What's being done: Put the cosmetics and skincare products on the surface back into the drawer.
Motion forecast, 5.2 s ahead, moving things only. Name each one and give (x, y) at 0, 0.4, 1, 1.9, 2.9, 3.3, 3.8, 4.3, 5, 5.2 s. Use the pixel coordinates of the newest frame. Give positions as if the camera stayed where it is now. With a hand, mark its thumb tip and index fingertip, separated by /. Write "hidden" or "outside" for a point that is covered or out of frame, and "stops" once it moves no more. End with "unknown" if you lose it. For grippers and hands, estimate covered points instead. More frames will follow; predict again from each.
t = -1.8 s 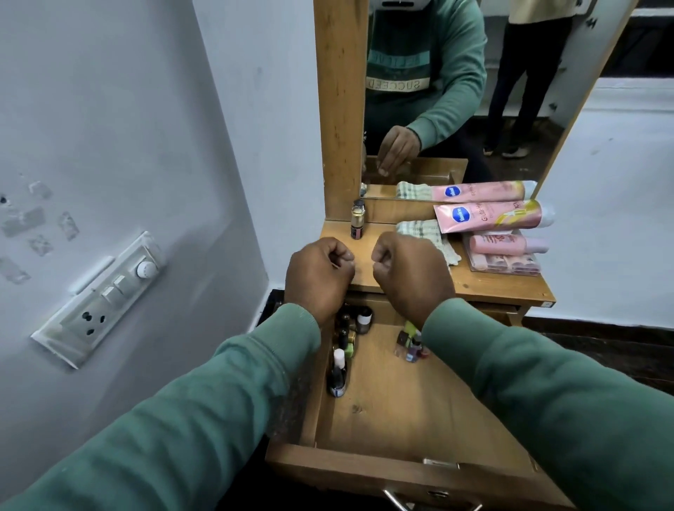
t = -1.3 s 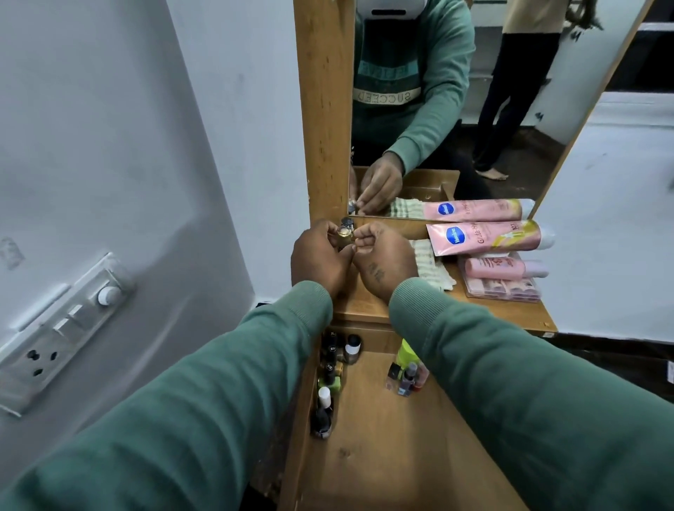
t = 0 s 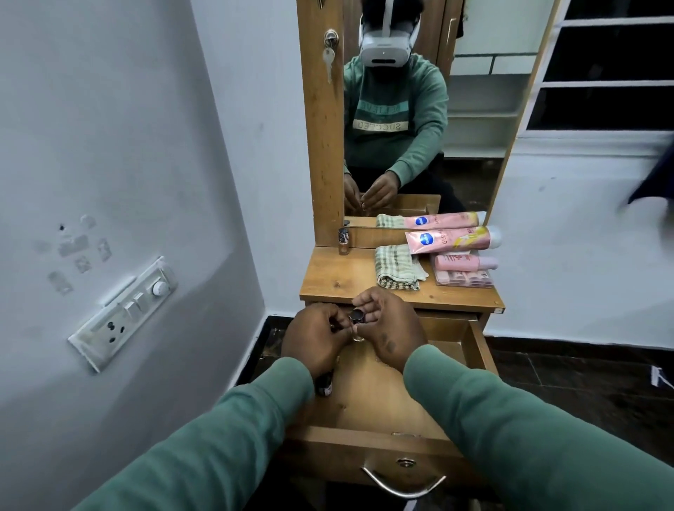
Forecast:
gold-capped nail polish bottle: (357, 319) (356, 336) (347, 338) stops
dark-capped glass nail polish bottle: (344, 239) (344, 239) (344, 239) (344, 239) (344, 239) (344, 244) (345, 321) (349, 345) stops
left hand: (349, 331)/(348, 332) (324, 327)/(331, 327) (321, 326)/(328, 323) (322, 325)/(328, 323) (333, 246)/(332, 236) (342, 244)/(341, 239) (341, 320)/(344, 314) (327, 332)/(344, 330) (316, 334)/(333, 333) (315, 335)/(333, 331)
right hand: (353, 331)/(354, 307) (352, 342)/(351, 327) (349, 341)/(343, 327) (351, 344)/(352, 317) (351, 252)/(351, 240) (343, 247)/(346, 239) (338, 326)/(347, 317) (348, 346)/(351, 341) (347, 354)/(350, 334) (349, 354)/(353, 330)

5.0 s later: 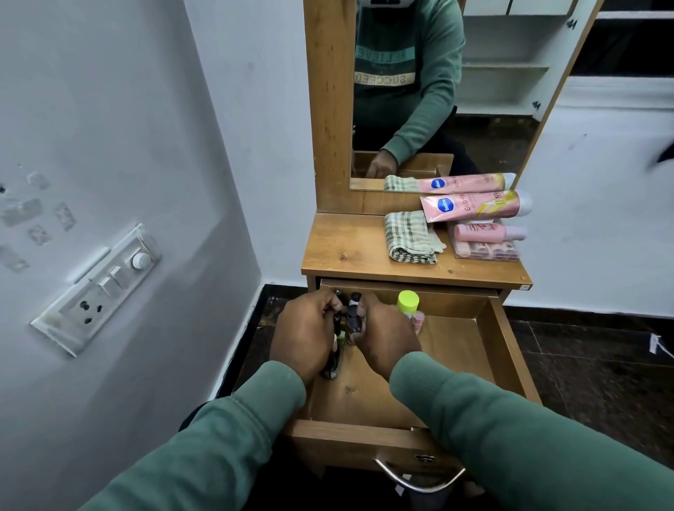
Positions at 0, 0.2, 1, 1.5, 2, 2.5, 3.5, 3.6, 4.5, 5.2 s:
pink Vaseline lotion tube: (475, 206) (475, 206) (475, 206) (475, 206) (476, 203) (506, 237) (476, 371) (474, 368) (481, 382) (481, 371)
left hand: (321, 313)/(341, 313) (320, 314)/(341, 310) (407, 310)/(420, 303) (450, 208)/(449, 200) (431, 204)/(434, 194) (488, 274)/(488, 246) (474, 386)/(467, 365) (478, 383)/(468, 362) (471, 360)/(469, 348) (474, 236)/(469, 216)
right hand: (356, 334)/(359, 312) (358, 334)/(362, 308) (420, 312)/(431, 303) (543, 218)/(552, 214) (525, 193)/(534, 190) (541, 183)/(547, 185) (478, 324)/(469, 296) (483, 333)/(466, 306) (471, 338)/(467, 335) (530, 222)/(537, 215)

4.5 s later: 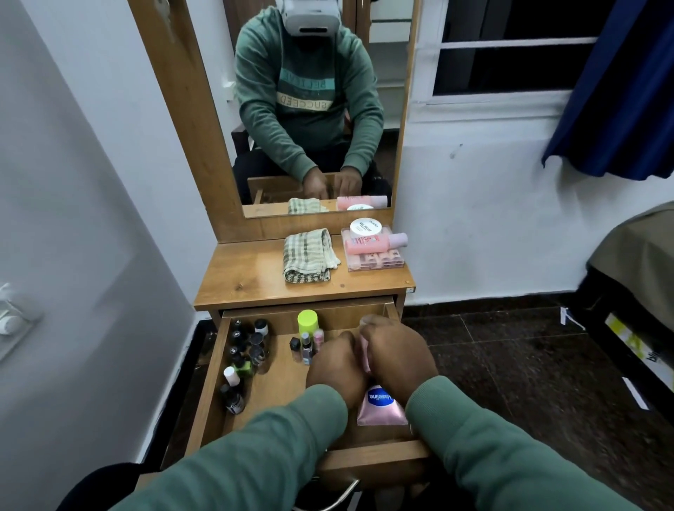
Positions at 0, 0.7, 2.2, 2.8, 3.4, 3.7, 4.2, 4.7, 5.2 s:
small pink bottle: (375, 243) (372, 242) (346, 358) stops
left hand: (368, 368)/(365, 356) (358, 249)/(351, 231) (348, 380)/(347, 371) (351, 383)/(341, 372) (340, 390)/(332, 380) (346, 363)/(346, 361) (358, 249)/(349, 233) (352, 243)/(347, 230) (354, 248)/(343, 232)
right hand: (367, 346)/(363, 343) (405, 229)/(413, 221) (337, 337)/(335, 319) (349, 335)/(344, 330) (382, 324)/(364, 316) (384, 292)/(373, 286) (385, 246)/(389, 230) (379, 242)/(388, 223) (381, 249)/(387, 228)

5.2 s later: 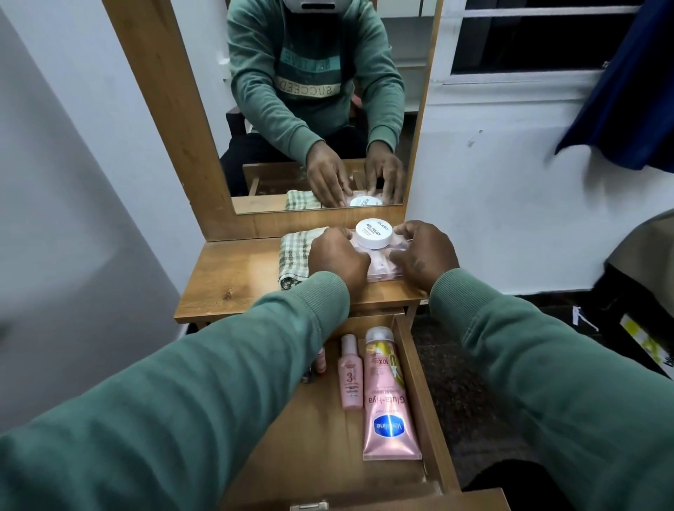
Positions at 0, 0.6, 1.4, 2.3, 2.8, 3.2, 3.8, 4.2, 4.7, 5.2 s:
clear plastic compartment box: (379, 259) (384, 269) (389, 279) (388, 278) (382, 274) (377, 283) (356, 308) (317, 379) (303, 443) (300, 449)
round white jar: (374, 232) (378, 242) (382, 250) (374, 237) (383, 240) stops
left hand: (360, 252)/(348, 233) (365, 263)/(350, 243) (375, 273)/(356, 245) (370, 242)/(363, 229) (400, 318)/(355, 311) (376, 322)/(382, 322) (340, 342)/(332, 345) (274, 413)/(269, 403) (258, 458)/(251, 432) (263, 459)/(249, 460)
right hand: (391, 253)/(398, 228) (395, 264)/(403, 237) (391, 276)/(409, 251) (379, 240)/(387, 226) (393, 260)/(401, 241) (396, 273)/(405, 255) (371, 305)/(390, 281) (348, 371)/(364, 358) (338, 433)/(347, 422) (337, 446)/(344, 440)

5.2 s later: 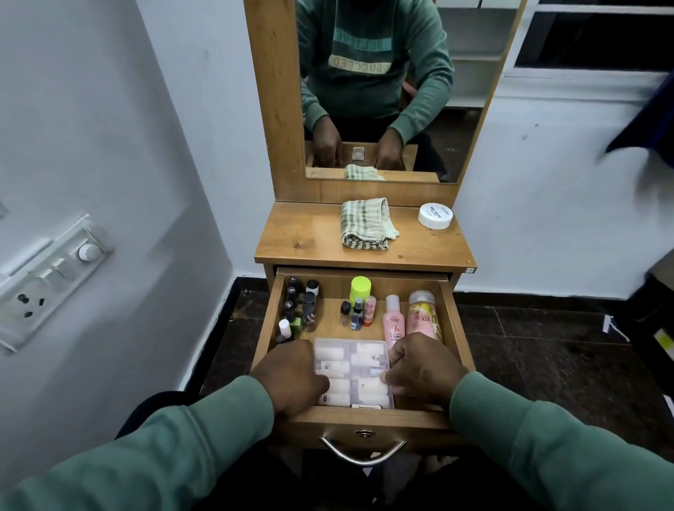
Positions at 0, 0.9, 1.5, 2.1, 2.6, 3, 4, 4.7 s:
round white jar: (435, 215) (435, 215) (435, 215) (435, 215) (435, 215) (435, 215) (438, 213) (404, 275)
left hand: (324, 375)/(314, 372) (324, 381)/(318, 377) (325, 378)/(319, 375) (325, 378)/(321, 373) (323, 375)/(317, 378) (387, 299)/(393, 284) (432, 224)/(418, 195) (390, 298)/(385, 252)
right hand: (383, 378)/(389, 374) (383, 373)/(390, 368) (382, 375)/(385, 370) (379, 377)/(384, 370) (379, 375)/(384, 369) (407, 290)/(412, 286) (433, 232)/(450, 206) (406, 300)/(417, 255)

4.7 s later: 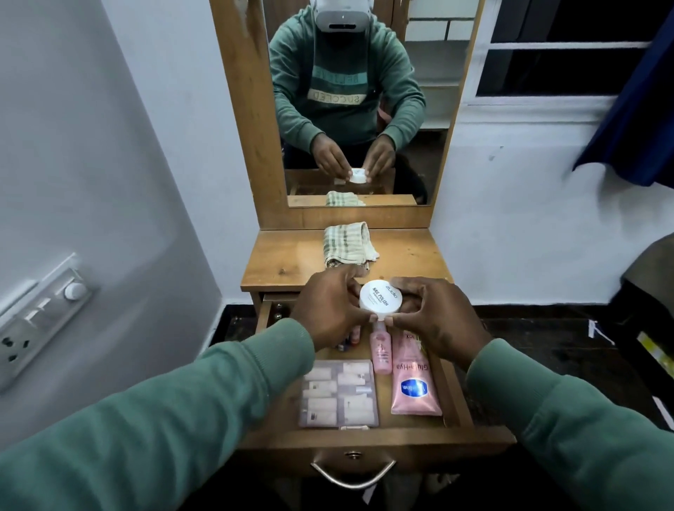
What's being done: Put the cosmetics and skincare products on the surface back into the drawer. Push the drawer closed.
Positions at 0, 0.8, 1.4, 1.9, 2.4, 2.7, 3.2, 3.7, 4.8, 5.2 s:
round white jar: (380, 297) (333, 386) (333, 391) (328, 409) stops
wooden drawer with metal handle: (351, 379) (351, 379) (351, 379) (351, 379) (351, 379) (350, 378) (349, 357) (348, 334) (348, 317) (347, 310)
left hand: (372, 320)/(365, 275) (330, 410)/(329, 362) (330, 417)/(331, 370) (326, 382)/(328, 388) (306, 492)/(303, 474) (305, 469)/(306, 471) (305, 451)/(315, 431) (298, 403)/(314, 383) (309, 342)/(319, 328) (313, 315)/(317, 303)
right hand: (387, 320)/(395, 276) (357, 399)/(344, 359) (359, 405)/(344, 367) (359, 403)/(356, 394) (384, 434)/(370, 410) (403, 482)/(394, 457) (402, 443)/(395, 426) (396, 383)/(385, 374) (387, 324)/(378, 319) (384, 312)/(382, 311)

